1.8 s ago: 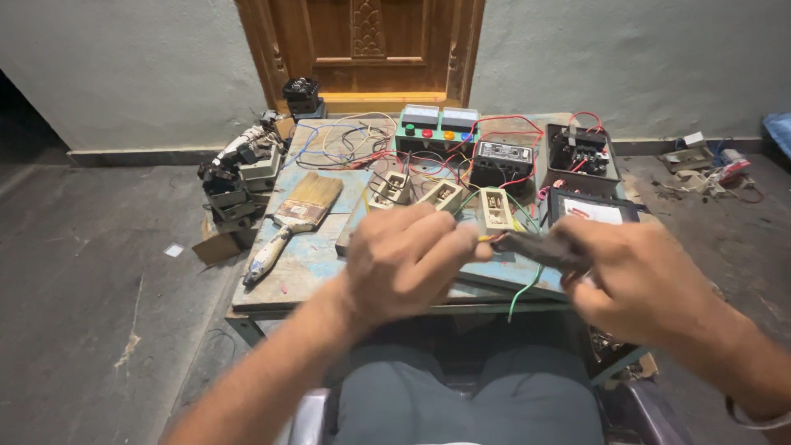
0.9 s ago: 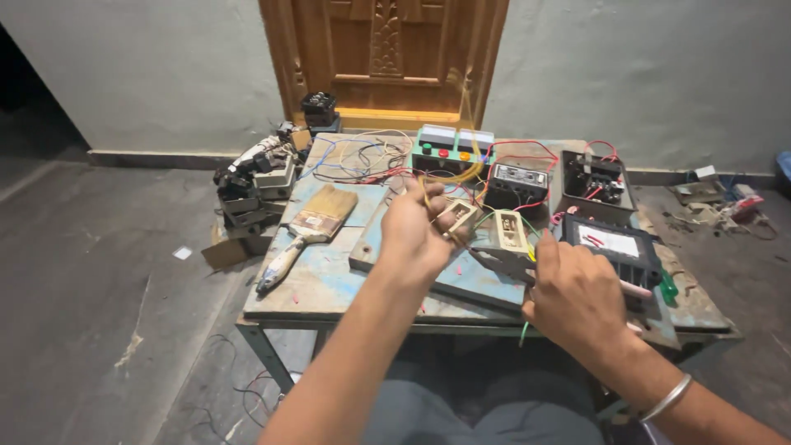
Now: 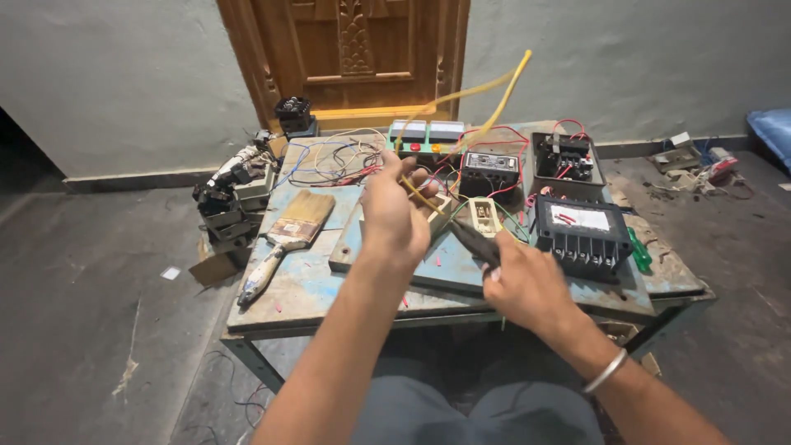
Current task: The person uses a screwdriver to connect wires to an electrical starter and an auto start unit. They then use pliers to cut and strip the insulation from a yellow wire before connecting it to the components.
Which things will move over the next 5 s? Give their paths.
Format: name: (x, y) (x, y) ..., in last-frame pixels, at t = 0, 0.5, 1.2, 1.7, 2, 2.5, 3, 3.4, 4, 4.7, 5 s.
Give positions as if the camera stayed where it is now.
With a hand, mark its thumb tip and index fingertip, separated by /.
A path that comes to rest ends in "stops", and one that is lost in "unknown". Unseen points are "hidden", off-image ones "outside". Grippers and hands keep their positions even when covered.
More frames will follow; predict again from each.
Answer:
pliers with pink handles: (497, 260) (486, 262) (486, 301) (495, 304) (503, 314) (496, 288) (482, 290) (476, 313) (495, 270) (488, 302) (483, 307)
yellow wire: (476, 90) (266, 213) (304, 144) (314, 140) (315, 131) (394, 166) (438, 165) (494, 135) (385, 152) (414, 169) (376, 155)
left hand: (382, 158)/(411, 167) (377, 172)/(389, 185) (394, 149)/(406, 181) (381, 152)/(396, 195) (397, 142)/(410, 188) (396, 157)/(430, 157) (379, 167)/(393, 193) (390, 163)/(399, 193) (355, 152)/(379, 174) (380, 169)/(385, 204) (324, 176)/(335, 218)
right hand: (490, 277)/(494, 262) (482, 277)/(487, 247) (502, 309)/(486, 312) (528, 310)/(521, 341) (533, 317)/(519, 352) (470, 301)/(478, 297) (466, 307)/(470, 295) (491, 312)/(472, 323) (486, 280)/(492, 246) (501, 312)/(475, 317) (479, 315)/(455, 301)

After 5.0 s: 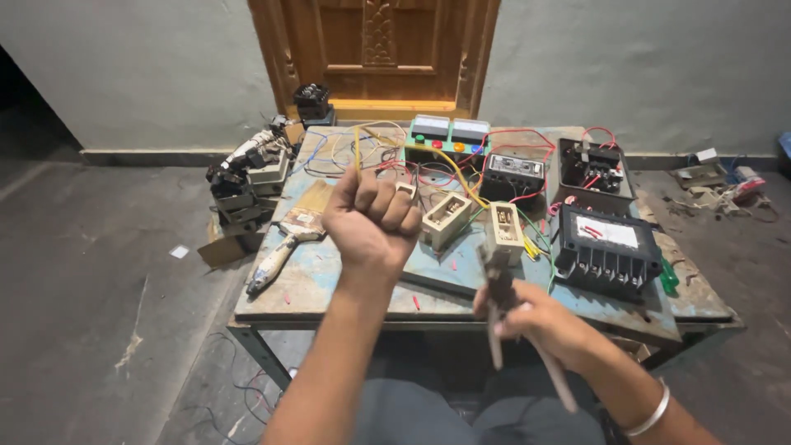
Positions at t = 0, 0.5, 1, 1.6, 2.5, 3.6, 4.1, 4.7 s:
pliers with pink handles: (509, 311) (497, 249) (466, 262) (493, 245) (510, 234) (474, 290) (471, 269) (495, 252)
yellow wire: (408, 145) (436, 203) (424, 181) (451, 222) (421, 211) (471, 220) (443, 189) (461, 207)
left hand: (351, 164)/(359, 209) (333, 224)/(337, 264) (347, 211)/(358, 243) (453, 233)/(453, 203) (410, 215)/(409, 221) (481, 229)/(472, 249) (454, 207)/(454, 218) (452, 213)/(452, 221)
right hand: (505, 320)/(479, 304) (498, 218)/(474, 223) (452, 248)/(442, 238) (473, 257)/(458, 215) (498, 207)/(498, 198) (461, 269)/(455, 268) (470, 280)/(471, 254) (488, 281)/(471, 248)

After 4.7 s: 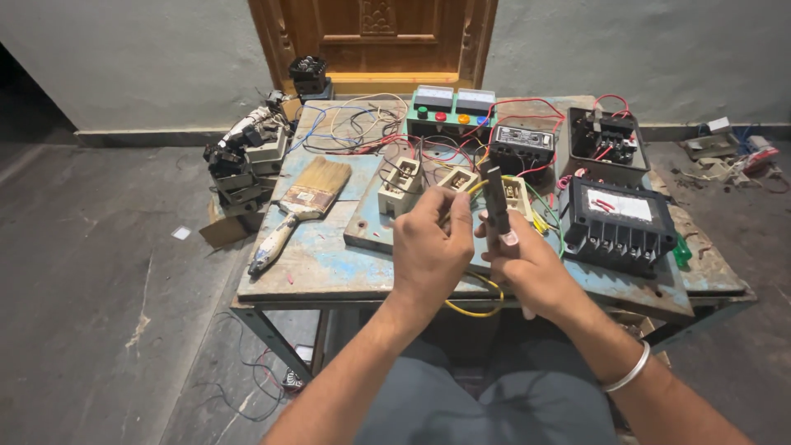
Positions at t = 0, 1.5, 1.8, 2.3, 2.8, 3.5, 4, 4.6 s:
pliers with pink handles: (507, 236) (525, 215) (530, 202) (548, 226) (480, 223) (428, 177) (453, 200) (546, 236)
yellow wire: (472, 189) (457, 213) (450, 201) (458, 202) (460, 181) (416, 219) (462, 154) (462, 158)
left hand: (463, 195)/(463, 204) (541, 313)/(484, 239) (513, 284)/(487, 232) (522, 257)/(508, 217) (372, 134)/(402, 133) (371, 66)/(390, 69) (410, 70)/(426, 77) (444, 139)/(455, 173)
right hand: (499, 266)/(481, 231) (527, 200)/(503, 206) (526, 176)/(504, 184) (564, 158)/(558, 168) (470, 197)/(477, 201) (404, 171)/(415, 172) (438, 183)/(447, 191) (566, 180)/(559, 172)

